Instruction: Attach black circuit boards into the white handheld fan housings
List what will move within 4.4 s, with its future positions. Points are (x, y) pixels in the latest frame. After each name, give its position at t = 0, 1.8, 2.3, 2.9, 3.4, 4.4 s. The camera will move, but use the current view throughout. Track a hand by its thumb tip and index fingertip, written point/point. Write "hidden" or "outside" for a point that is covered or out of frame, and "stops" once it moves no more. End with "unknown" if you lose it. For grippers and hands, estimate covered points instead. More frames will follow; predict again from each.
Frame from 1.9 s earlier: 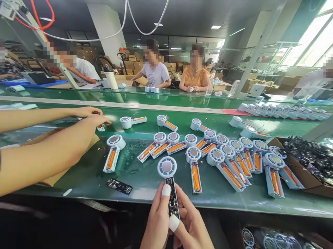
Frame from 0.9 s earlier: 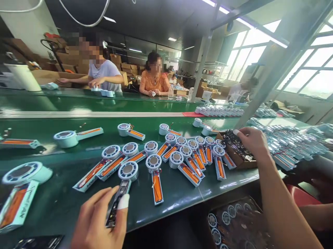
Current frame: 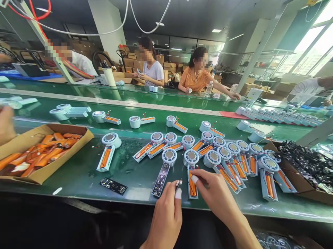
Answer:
white handheld fan housing: (192, 172) (187, 191) (188, 194) (191, 194) (187, 196) (188, 195)
black circuit board: (178, 185) (172, 184) (178, 192) (181, 193) (174, 193) (173, 193)
left hand: (176, 193)/(183, 183) (178, 191)/(176, 188) (174, 198)/(181, 198) (180, 195)/(183, 207) (176, 197)/(180, 199) (174, 199)/(175, 194)
right hand: (195, 177)/(189, 176) (189, 191)/(185, 191) (189, 190)/(183, 196) (189, 191)/(180, 192) (198, 190)/(191, 190) (187, 192)/(179, 193)

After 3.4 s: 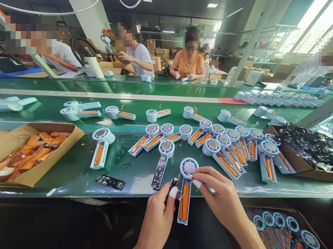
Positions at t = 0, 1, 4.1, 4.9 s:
left hand: (175, 189)/(180, 189) (173, 191)/(174, 186) (174, 189)/(170, 175) (173, 190)/(179, 180)
right hand: (198, 181)/(190, 181) (186, 183)/(178, 185) (189, 178)/(183, 174) (187, 181)/(177, 180)

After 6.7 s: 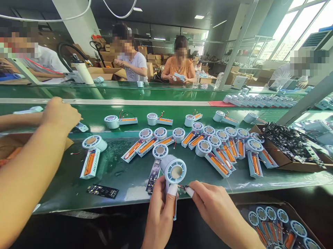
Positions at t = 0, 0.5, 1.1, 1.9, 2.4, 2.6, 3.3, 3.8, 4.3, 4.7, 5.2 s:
white handheld fan housing: (173, 185) (179, 193) (179, 191) (181, 187) (180, 183) (182, 183) (181, 177) (180, 175) (181, 173) (186, 164) (186, 165)
black circuit board: (187, 190) (187, 212) (190, 207) (191, 193) (183, 193) (187, 200) (183, 193) (183, 186) (185, 183) (189, 170) (188, 174)
left hand: (171, 184)/(170, 178) (178, 186)/(182, 182) (180, 187)/(179, 179) (175, 180)/(180, 176) (178, 184)/(171, 175) (178, 182)/(175, 175) (178, 175)/(178, 170) (181, 172)/(182, 171) (183, 169)/(184, 169) (155, 184)/(156, 172) (155, 184)/(156, 173)
right hand: (192, 191)/(190, 198) (178, 204)/(192, 225) (186, 200)/(190, 211) (198, 203)/(193, 181) (191, 206)/(186, 177) (196, 219)/(189, 179) (182, 210)/(185, 173) (181, 199)/(183, 175) (184, 191)/(183, 172) (193, 181)/(192, 166) (189, 185)/(187, 171)

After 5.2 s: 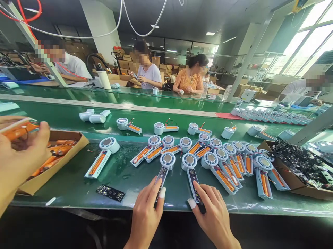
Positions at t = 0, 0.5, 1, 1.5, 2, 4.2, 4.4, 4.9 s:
white handheld fan housing with circuit board: (163, 173) (163, 175) (163, 173) (161, 167) (164, 162) (230, 107) stops
white handheld fan housing: (192, 175) (197, 182) (191, 174) (185, 162) (191, 158) (239, 103) stops
white handheld fan housing: (199, 129) (199, 129) (199, 129) (199, 129) (199, 129) (219, 128) (217, 124) (194, 123)
left hand: (161, 190)/(163, 179) (160, 191)/(163, 178) (161, 187)/(165, 174) (160, 187)/(164, 173) (161, 185)/(165, 173) (163, 179)/(166, 177) (162, 178)/(166, 178) (159, 178)/(164, 180)
right hand: (194, 196)/(193, 181) (193, 197)/(195, 179) (193, 194)/(193, 178) (193, 191)/(192, 178) (194, 189)/(192, 175) (218, 130)/(217, 127) (211, 127)/(211, 124) (195, 125)/(193, 123)

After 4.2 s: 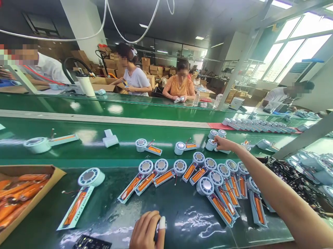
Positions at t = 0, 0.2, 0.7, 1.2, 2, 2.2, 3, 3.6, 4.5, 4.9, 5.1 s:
black circuit board: (93, 243) (93, 243) (93, 243) (93, 243) (93, 243) outside (156, 234) (162, 242) (169, 245) (163, 240) (158, 237)
white handheld fan housing: (184, 147) (184, 147) (184, 147) (185, 149) (176, 227) (176, 227) (176, 225) (177, 240) (176, 235) stops
white handheld fan housing: (214, 145) (212, 141) (189, 142) (189, 141) (186, 202) stops
left hand: (159, 222)/(162, 218) (158, 222)/(162, 220) (154, 226)/(160, 225) (148, 226)/(152, 218) outside/(111, 243) outside/(98, 248) (162, 240)/(162, 237) (110, 240)/(122, 244) (180, 241)/(185, 232) (175, 232)/(175, 240) (172, 232)/(171, 239)
right hand: (213, 147)/(211, 143) (207, 144)/(206, 140) (190, 144)/(189, 141) (187, 159)/(189, 149) outside/(199, 215) (210, 248)/(209, 221) (188, 234)/(177, 234) outside (189, 237)/(185, 227) (187, 243)/(177, 242) (184, 242)/(173, 234)

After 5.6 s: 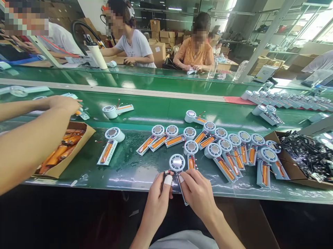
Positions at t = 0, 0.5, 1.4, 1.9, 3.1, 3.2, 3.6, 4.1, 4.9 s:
black circuit board: (167, 177) (172, 180) (169, 182) (170, 181) (174, 182) (174, 183) (173, 185) (169, 187) (167, 184)
left hand: (172, 176)/(175, 176) (172, 183)/(179, 186) (175, 179)/(177, 181) (173, 178)/(176, 185) (168, 186)/(177, 187) (168, 185)/(178, 186) (165, 189)/(176, 181) (164, 196)/(171, 184) (171, 184)/(172, 183)
right hand: (184, 177)/(178, 177) (181, 179)/(177, 184) (182, 178)/(178, 182) (182, 180)/(177, 184) (182, 177)/(178, 180) (181, 179)/(176, 180) (183, 183)/(178, 183) (177, 177)/(169, 179) (179, 180)/(173, 182)

